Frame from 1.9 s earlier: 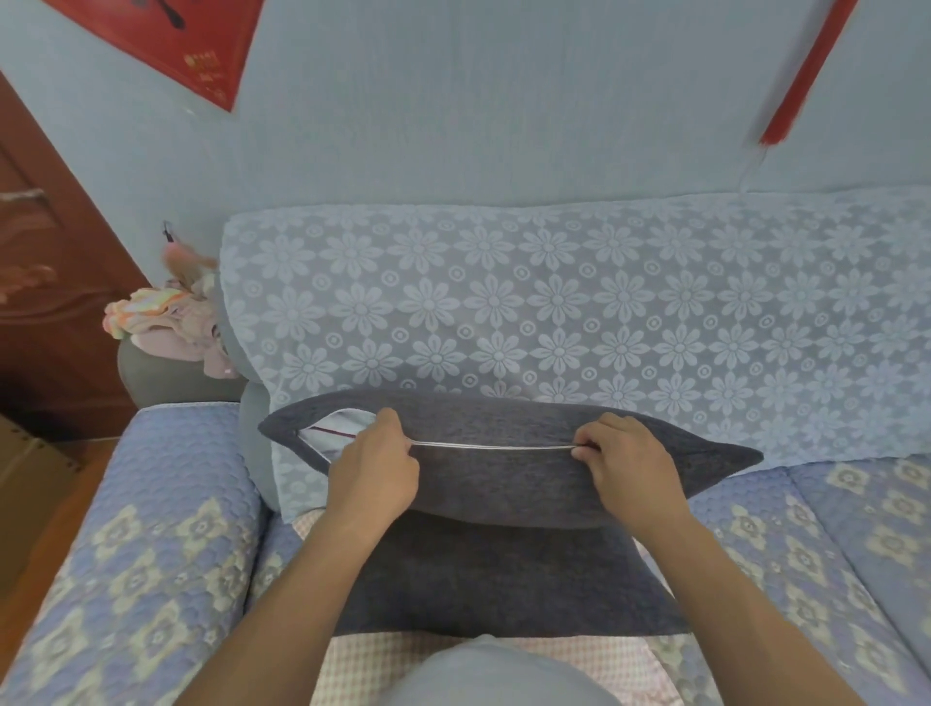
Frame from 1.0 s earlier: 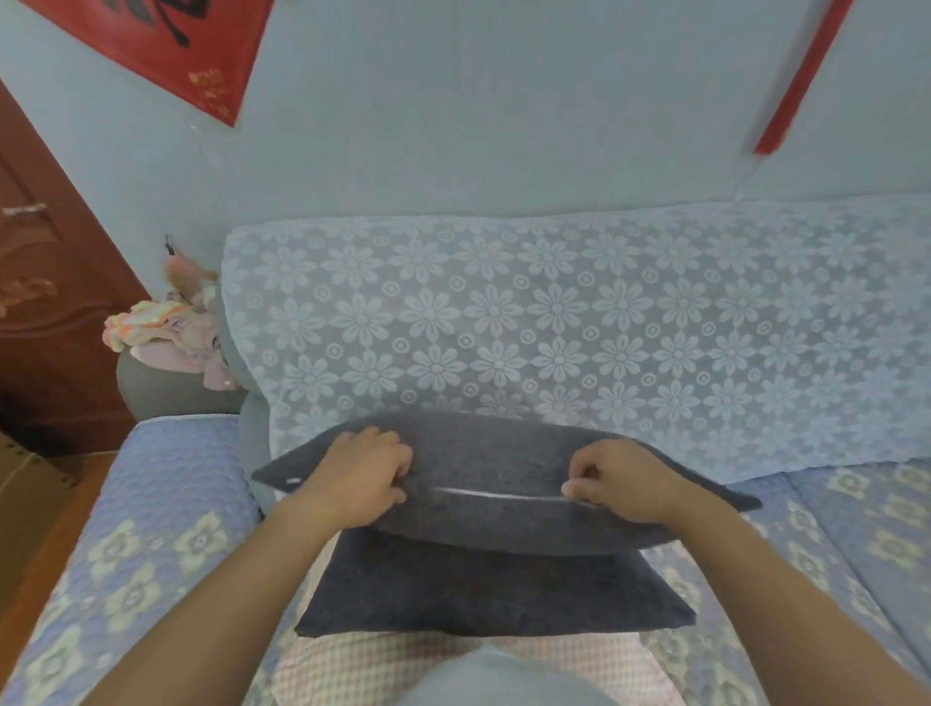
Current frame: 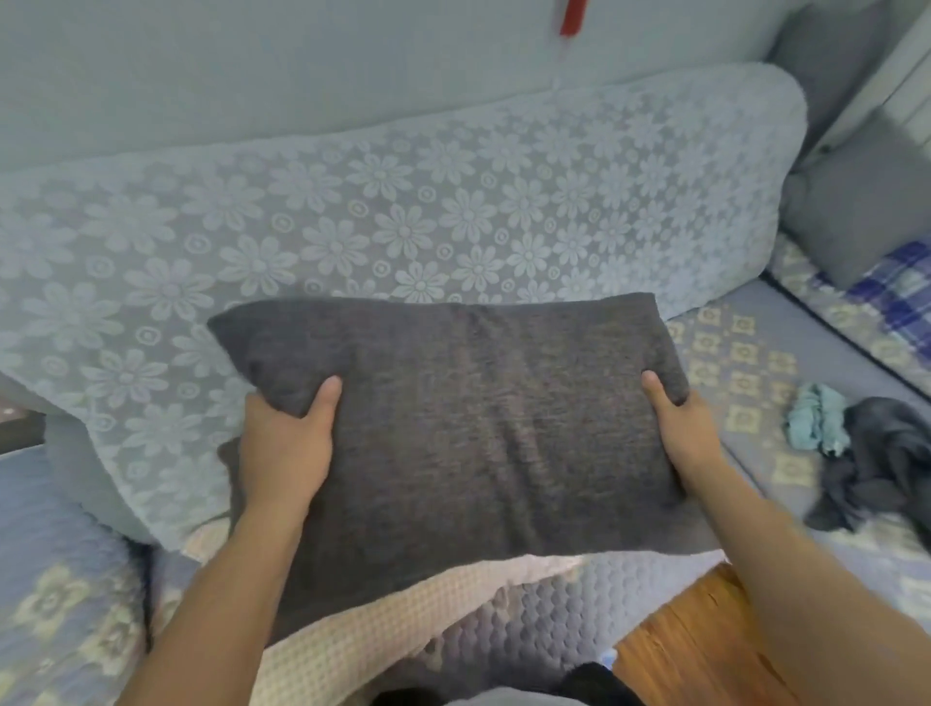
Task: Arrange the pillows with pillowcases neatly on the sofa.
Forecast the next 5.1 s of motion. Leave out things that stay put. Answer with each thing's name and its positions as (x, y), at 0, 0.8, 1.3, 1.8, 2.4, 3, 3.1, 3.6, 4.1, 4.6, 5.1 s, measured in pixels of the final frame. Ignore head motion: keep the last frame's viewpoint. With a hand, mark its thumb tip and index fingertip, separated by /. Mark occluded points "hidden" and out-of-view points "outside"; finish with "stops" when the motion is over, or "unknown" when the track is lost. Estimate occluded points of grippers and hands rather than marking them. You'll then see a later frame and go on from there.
dark gray pillow: (473, 437) (658, 398) (640, 435) (607, 421) (633, 429) (660, 411) (651, 423) (646, 436) (647, 438) (633, 445) (650, 432)
left hand: (332, 375)/(291, 388) (665, 401)/(641, 385) (614, 450)/(595, 436) (613, 397)/(604, 376) (643, 437)/(631, 427) (625, 454)/(608, 430) (623, 457)/(598, 438) (600, 488)/(610, 501) (649, 419)/(635, 407) (658, 460)/(632, 412) (635, 433)/(614, 408)
right hand: (649, 369)/(650, 379) (710, 364)/(705, 365) (675, 440)/(659, 417) (635, 393)/(638, 375) (720, 383)/(711, 376) (653, 414)/(641, 386) (663, 418)/(647, 396) (677, 410)/(675, 395) (677, 423)/(677, 405) (774, 451)/(763, 461) (731, 462)/(724, 474)

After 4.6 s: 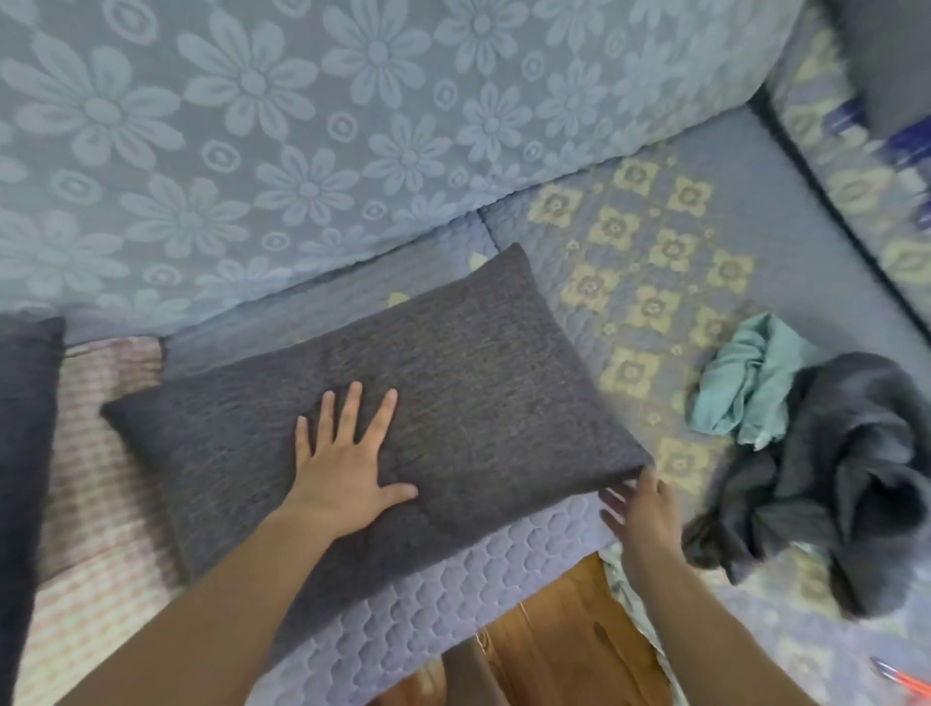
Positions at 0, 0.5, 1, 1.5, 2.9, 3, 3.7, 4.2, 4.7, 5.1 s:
dark gray pillow: (386, 444) (393, 436) (383, 431) (395, 445) (407, 435) (399, 447) (416, 467) (432, 460) (419, 457) (415, 446)
left hand: (419, 481)/(385, 386) (353, 447)/(329, 385) (335, 479)/(322, 420) (360, 607)/(380, 627) (212, 581)/(174, 560) (273, 484)/(241, 444) (376, 472)/(351, 450) (402, 445)/(377, 407) (378, 460)/(359, 405) (267, 444)/(214, 444)
right hand: (645, 464)/(626, 470) (547, 498)/(527, 520) (462, 502)/(461, 508) (573, 361)/(602, 376) (604, 383)/(613, 382) (553, 339)/(557, 333) (566, 278)/(564, 288) (442, 408)/(427, 375) (610, 395)/(636, 394) (578, 388)/(602, 390)

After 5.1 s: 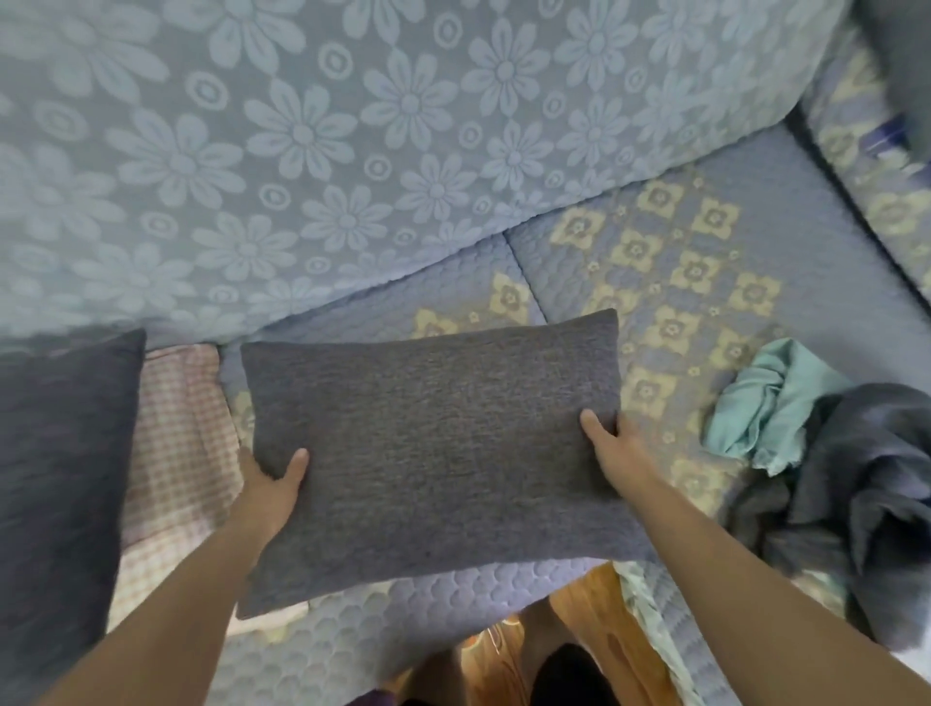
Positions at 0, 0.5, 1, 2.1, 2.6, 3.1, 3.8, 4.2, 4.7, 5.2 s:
dark gray pillow: (436, 451) (474, 382) (701, 166) (741, 153) stops
dark gray pillow: (61, 495) (61, 495) (61, 495) (61, 495) outside hidden hidden hidden hidden hidden
left hand: (303, 446)/(260, 442) (462, 378)/(458, 390) (586, 211)/(566, 219) (129, 638)/(134, 613) outside unknown
right hand: (586, 407)/(612, 409) (581, 288)/(581, 332) outside (428, 441)/(429, 446) outside unknown

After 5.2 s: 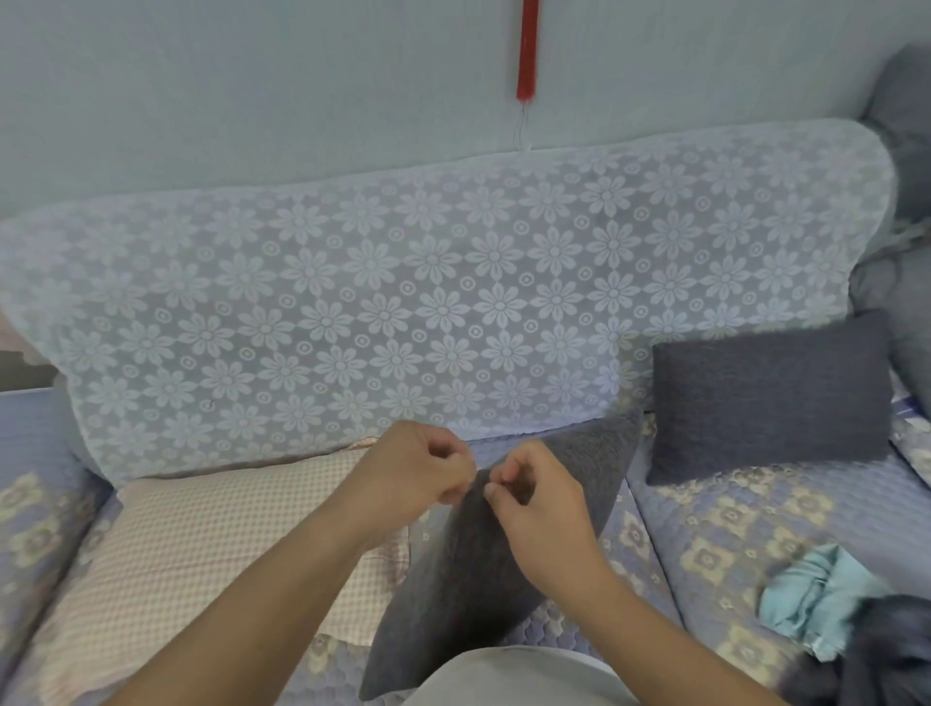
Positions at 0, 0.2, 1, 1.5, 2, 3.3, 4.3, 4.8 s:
dark gray pillow: (487, 560) (480, 558) (477, 553) (465, 550) (467, 551) (535, 507) (522, 526) (524, 515)
left hand: (464, 465)/(474, 478) (468, 464)/(471, 462) (425, 474)/(433, 486) (457, 484)/(442, 482) (449, 465)/(437, 481) (436, 609)/(434, 629) (419, 456)/(421, 460) (495, 501)/(489, 480)
right hand: (490, 487)/(500, 485) (489, 480)/(507, 476) (461, 496)/(463, 503) (455, 480)/(463, 490) (456, 475)/(459, 476) (619, 532)/(624, 531) (565, 635)/(568, 548) (547, 585)/(554, 520)

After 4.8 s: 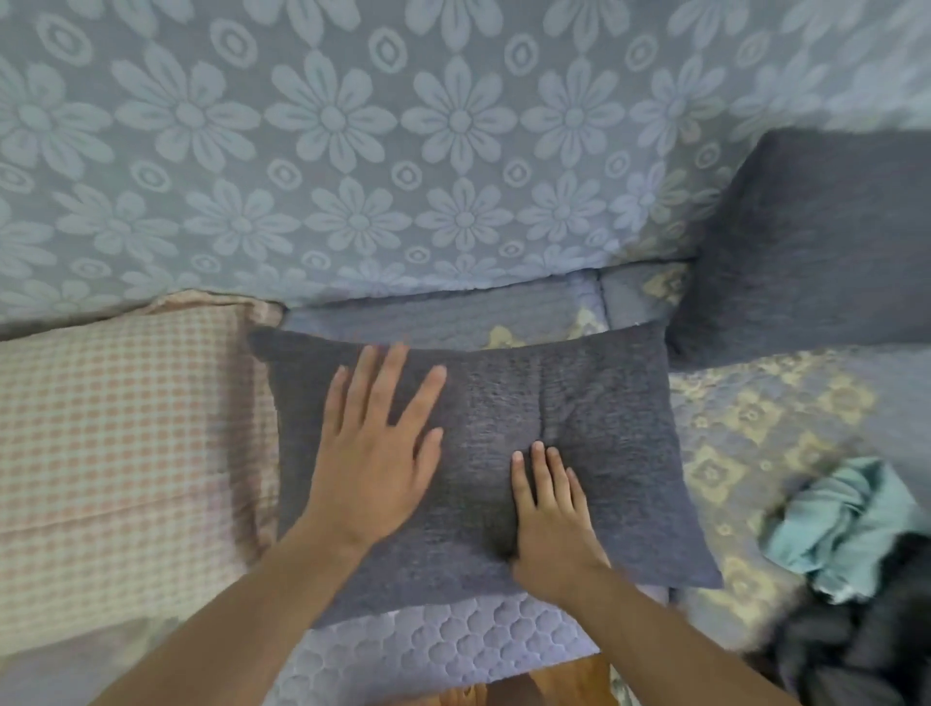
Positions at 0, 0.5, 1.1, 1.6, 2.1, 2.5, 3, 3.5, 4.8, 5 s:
dark gray pillow: (480, 473) (476, 459) (471, 450) (477, 474) (494, 461) (501, 449) (495, 435) (496, 454) (485, 463) (479, 451)
left hand: (426, 435)/(416, 387) (425, 466)/(388, 431) (471, 393)/(448, 355) (504, 475)/(499, 427) (492, 507)/(479, 504) (393, 585)/(380, 564) (397, 565)/(381, 535) (417, 651)/(423, 670) (505, 500)/(495, 450) (460, 490)/(432, 439)
right hand: (504, 544)/(524, 449) (576, 440)/(587, 404) (534, 406)/(536, 360) (565, 458)/(571, 440) (491, 419)/(497, 373) (502, 401)/(515, 357) (498, 402)/(508, 354) (501, 439)/(514, 364) (608, 385)/(625, 353) (608, 375)/(627, 346)

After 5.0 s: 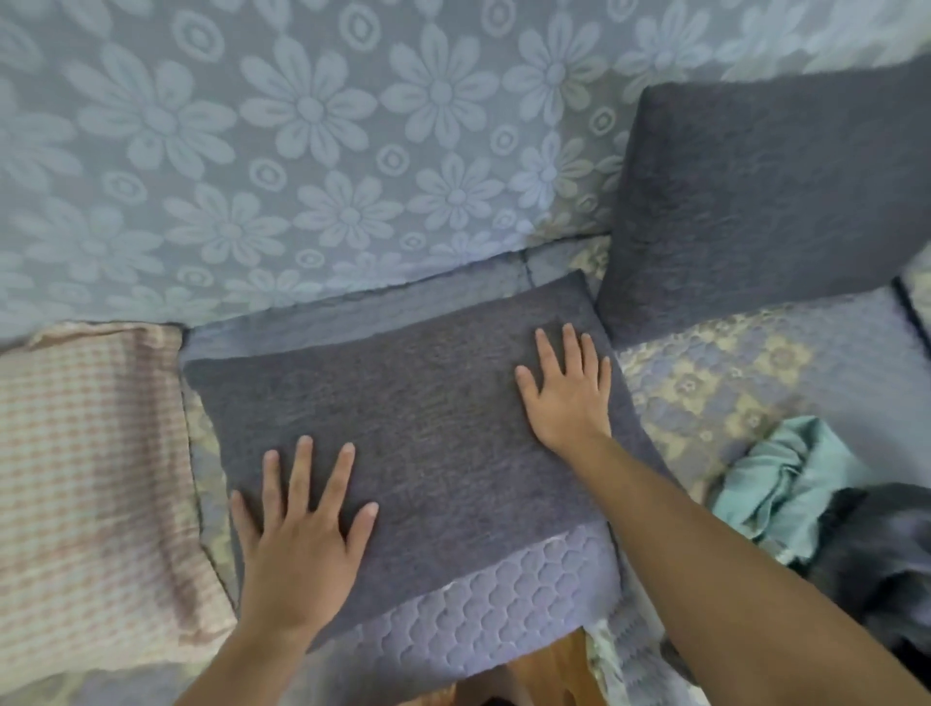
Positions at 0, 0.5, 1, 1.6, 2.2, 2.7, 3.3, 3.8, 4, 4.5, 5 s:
dark gray pillow: (422, 451) (439, 449) (415, 287) (370, 267) stops
pink checkered pillow: (95, 502) (95, 502) (95, 502) (95, 502) outside (4, 520) outside outside outside outside outside
left hand: (366, 505)/(338, 453) (182, 499)/(227, 532) (150, 529)/(153, 490) outside outside outside unknown
right hand: (523, 364)/(544, 330) (607, 396)/(643, 402) (481, 319)/(510, 274) outside outside (111, 531)/(198, 527) outside outside outside outside outside

